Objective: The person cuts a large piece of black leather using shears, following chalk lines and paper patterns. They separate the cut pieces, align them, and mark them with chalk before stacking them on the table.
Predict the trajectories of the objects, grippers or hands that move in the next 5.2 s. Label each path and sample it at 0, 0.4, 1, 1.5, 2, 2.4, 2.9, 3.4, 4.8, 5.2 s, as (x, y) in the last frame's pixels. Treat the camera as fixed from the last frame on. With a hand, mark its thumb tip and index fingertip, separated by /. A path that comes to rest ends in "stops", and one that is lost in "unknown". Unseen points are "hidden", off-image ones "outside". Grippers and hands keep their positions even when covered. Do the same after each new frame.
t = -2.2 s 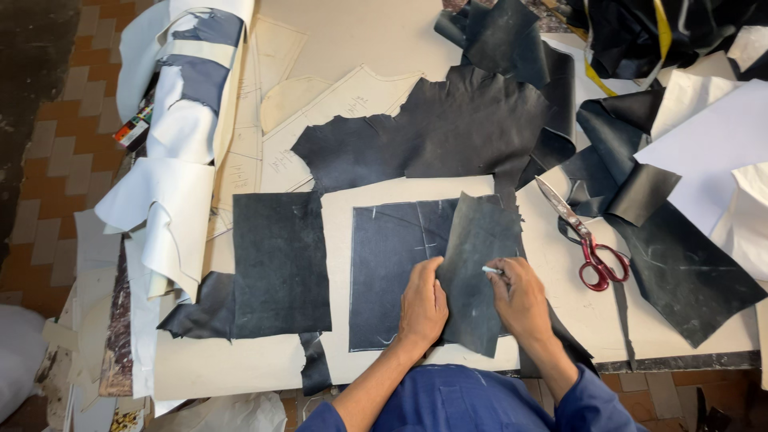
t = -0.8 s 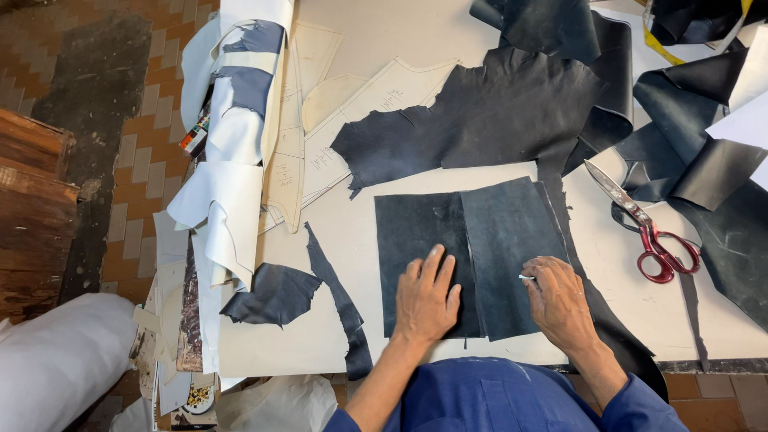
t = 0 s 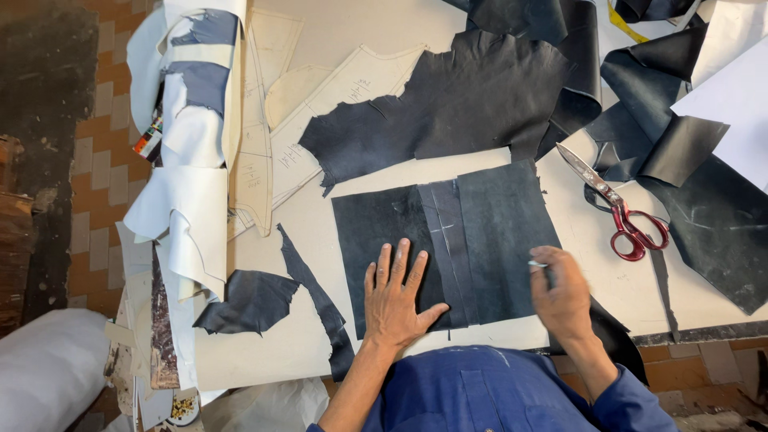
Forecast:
narrow black leather panel: (506, 242) (514, 241) (561, 235) (585, 240) (585, 240) (585, 240) (585, 240) (581, 244) (475, 265) (470, 267)
wide rectangular black leather panel: (386, 256) (383, 255) (462, 241) (483, 236) (475, 238) (473, 241) (461, 248) (438, 252) (298, 239) (299, 247)
left hand: (441, 301)/(422, 256) (430, 289)/(423, 256) (502, 271)/(490, 233) (512, 277)/(500, 231) (486, 262)/(483, 226) (483, 249)/(470, 228) (463, 226)/(467, 231) (402, 210)/(406, 208) (292, 263)/(264, 242) (436, 284)/(433, 272)
right hand: (535, 265)/(534, 259) (484, 278)/(496, 259) (542, 253)/(556, 254) (573, 259)/(581, 252) (517, 271)/(531, 253) (490, 289)/(490, 269) (513, 301)/(516, 290) (518, 291)/(520, 277) (528, 278)/(519, 272) (520, 294)/(529, 270)

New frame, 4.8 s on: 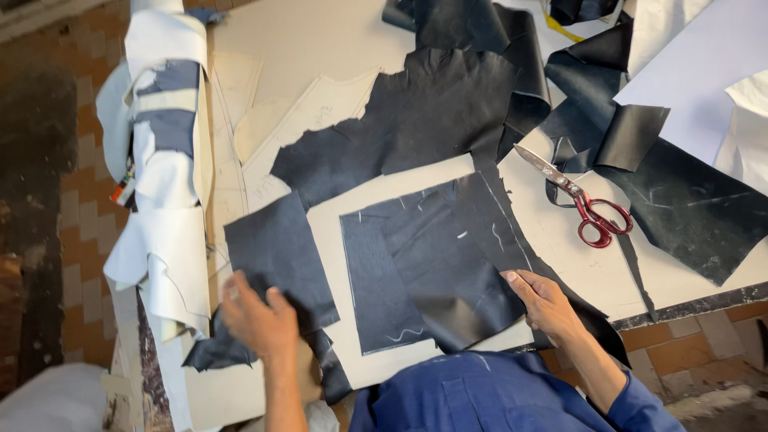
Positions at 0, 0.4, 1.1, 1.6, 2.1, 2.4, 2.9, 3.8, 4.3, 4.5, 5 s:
narrow black leather panel: (454, 270) (443, 273) (443, 261) (435, 262) (439, 268) (433, 272) (431, 274) (425, 271) (417, 268) (416, 268) (381, 272)
small white chalk: hidden hidden hidden hidden hidden hidden hidden (426, 210) (420, 201) (438, 177) hidden
left hand: (274, 290)/(243, 274) (416, 294)/(413, 282) (461, 290)/(452, 245) (462, 289)/(452, 244) (421, 280)/(411, 255) (405, 297)/(394, 281) (406, 287)/(390, 267) (443, 282)/(413, 211) (442, 283)/(413, 212) (437, 281)/(402, 219) (414, 304)/(376, 251)
right hand: (507, 277)/(499, 272) (500, 293)/(506, 268) (484, 274)/(470, 233) (480, 271)/(467, 231) (472, 265)/(464, 240) (423, 320)/(433, 279) (432, 301)/(429, 273) (430, 212)/(429, 202) (420, 199)/(423, 195) (439, 181)/(435, 178) (421, 267)/(421, 268)

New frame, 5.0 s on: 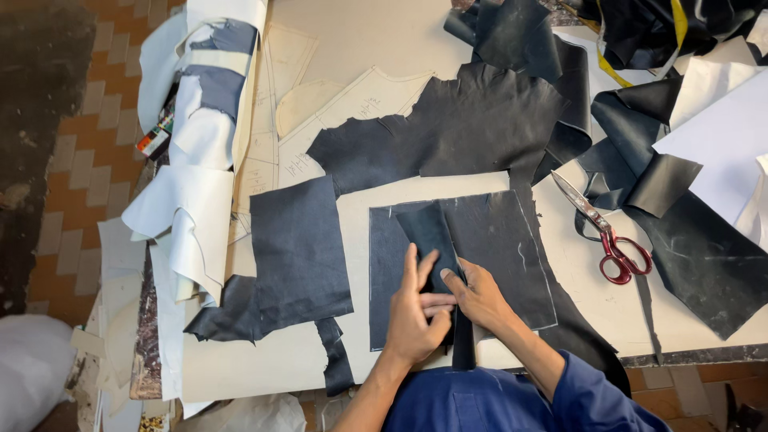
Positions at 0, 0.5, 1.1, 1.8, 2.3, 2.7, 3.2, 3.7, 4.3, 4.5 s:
narrow black leather panel: (439, 266) (420, 274) (415, 275) (414, 268) (416, 267) (429, 262) stops
wide rectangular black leather panel: (300, 253) (300, 253) (300, 253) (300, 253) (300, 253) (300, 253) (288, 238) (483, 312) (490, 267) (489, 265)
small white chalk: hidden hidden (460, 287) (441, 248) (476, 259) (497, 281) (525, 305) hidden hidden hidden
left hand: (437, 307)/(408, 249) (421, 302)/(418, 271) (429, 274)/(410, 266) (441, 278)/(421, 241) (435, 270)/(422, 242) (437, 281)/(423, 241) (318, 245)/(312, 231) (499, 263)/(517, 250) (437, 284)/(430, 258) (436, 284)/(429, 258)
right hand: (443, 273)/(440, 274) (435, 291)/(451, 267) (456, 295)/(452, 279) (440, 250)/(434, 241) (471, 262)/(467, 253) (502, 287)/(498, 277) (519, 311)/(520, 295) (516, 316)/(521, 303) (511, 317)/(511, 283) (512, 328)/(511, 289)

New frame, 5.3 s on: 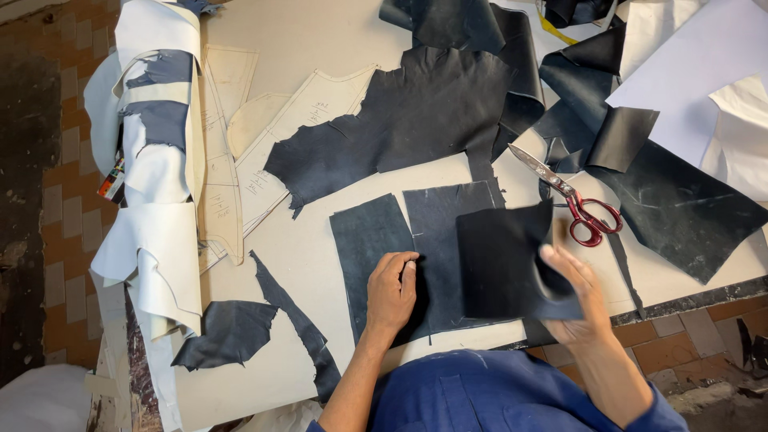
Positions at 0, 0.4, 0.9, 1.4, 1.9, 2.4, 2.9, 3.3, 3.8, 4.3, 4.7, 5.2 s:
wide rectangular black leather panel: (514, 262) (415, 229) (467, 255) (466, 256) (476, 261) (475, 263) (479, 265) (484, 266) (471, 261) stops
small white chalk: hidden hidden hidden (510, 278) (443, 240) (427, 232) (450, 217) (452, 230) (490, 234) (506, 232) (518, 231) (534, 229)
left hand: (413, 261)/(418, 254) (393, 261)/(390, 254) (445, 282)/(431, 252) (443, 278)/(416, 251) (447, 278)/(429, 247) (448, 277)/(425, 248) (448, 265)/(443, 243) (452, 264)/(454, 248) (445, 262)/(441, 244) (367, 280)/(338, 276) (366, 288)/(348, 287) (372, 267)/(348, 258)
right hand: (541, 255)/(526, 251) (455, 276)/(449, 245) (479, 319)/(492, 284) (504, 287)/(493, 273) (452, 243)/(446, 234) (431, 236)/(425, 226) (449, 214)/(448, 211) (457, 229)/(455, 222) (488, 243)/(480, 232) (495, 245)/(484, 234) (519, 237)/(524, 217) (730, 216)/(754, 200)

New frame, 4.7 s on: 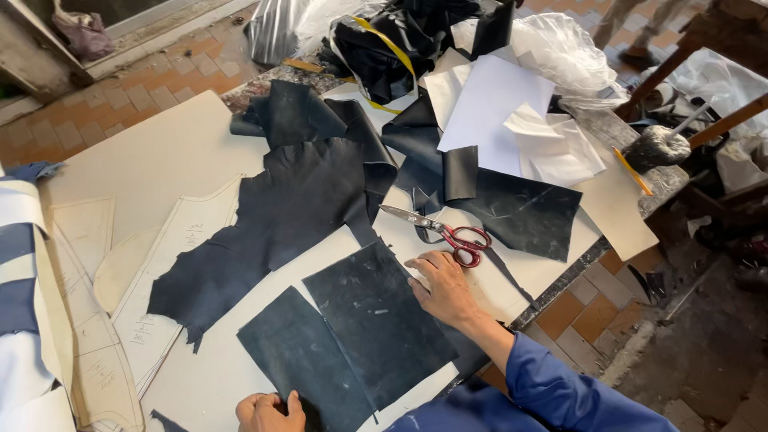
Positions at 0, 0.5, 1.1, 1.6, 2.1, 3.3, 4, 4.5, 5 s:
narrow black leather panel: (300, 360) (294, 355) (291, 361) (278, 340) stops
folded dark leather piece: (416, 150) (416, 150) (420, 171) (335, 252) (320, 391) (178, 285) (168, 258) stops
long black leather piece with curved edge: (368, 146) (368, 146) (368, 146) (368, 146) (368, 146) (369, 148) (396, 228) (377, 315) (382, 315)
left hand: (297, 389)/(277, 398) (292, 366)/(264, 368) (281, 373)/(246, 371) (325, 358)/(228, 318) (285, 376)/(293, 366) (159, 292)/(172, 294) (362, 281)/(362, 253) (291, 361)/(259, 357) (304, 359)/(265, 362)
right hand: (413, 281)/(410, 263) (551, 206)/(559, 189) (418, 153)/(415, 136) (338, 194)/(355, 209) (357, 430)/(294, 374) (382, 131)/(379, 119) (413, 165)/(401, 149) (471, 236)/(461, 231) (367, 181)/(364, 173)

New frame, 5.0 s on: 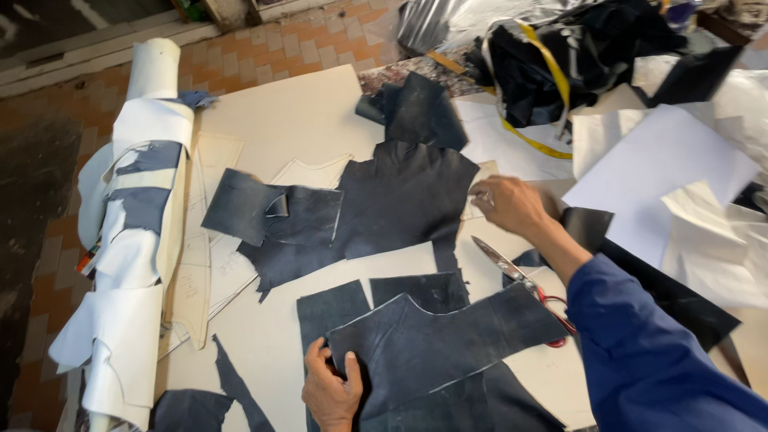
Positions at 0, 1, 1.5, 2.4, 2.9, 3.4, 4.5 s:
long black leather piece with curved edge: (438, 344) (432, 351) (416, 347) (512, 314) (417, 306) (421, 300) hidden
long chalk-marked black leather piece: (666, 294) (631, 298) (585, 346) (396, 364) (424, 359) (444, 358) (456, 388)
left hand: (351, 351)/(317, 337) (354, 357)/(321, 342) (352, 349)/(327, 335) (353, 363)/(344, 343) (363, 357)/(335, 340) (379, 347)/(366, 323) (422, 308)/(421, 267)
right hand: (476, 205)/(476, 195) (597, 251)/(573, 228) (581, 316)/(587, 312) (479, 369)/(477, 340) (532, 325)/(556, 303) (577, 330)/(583, 325) outside

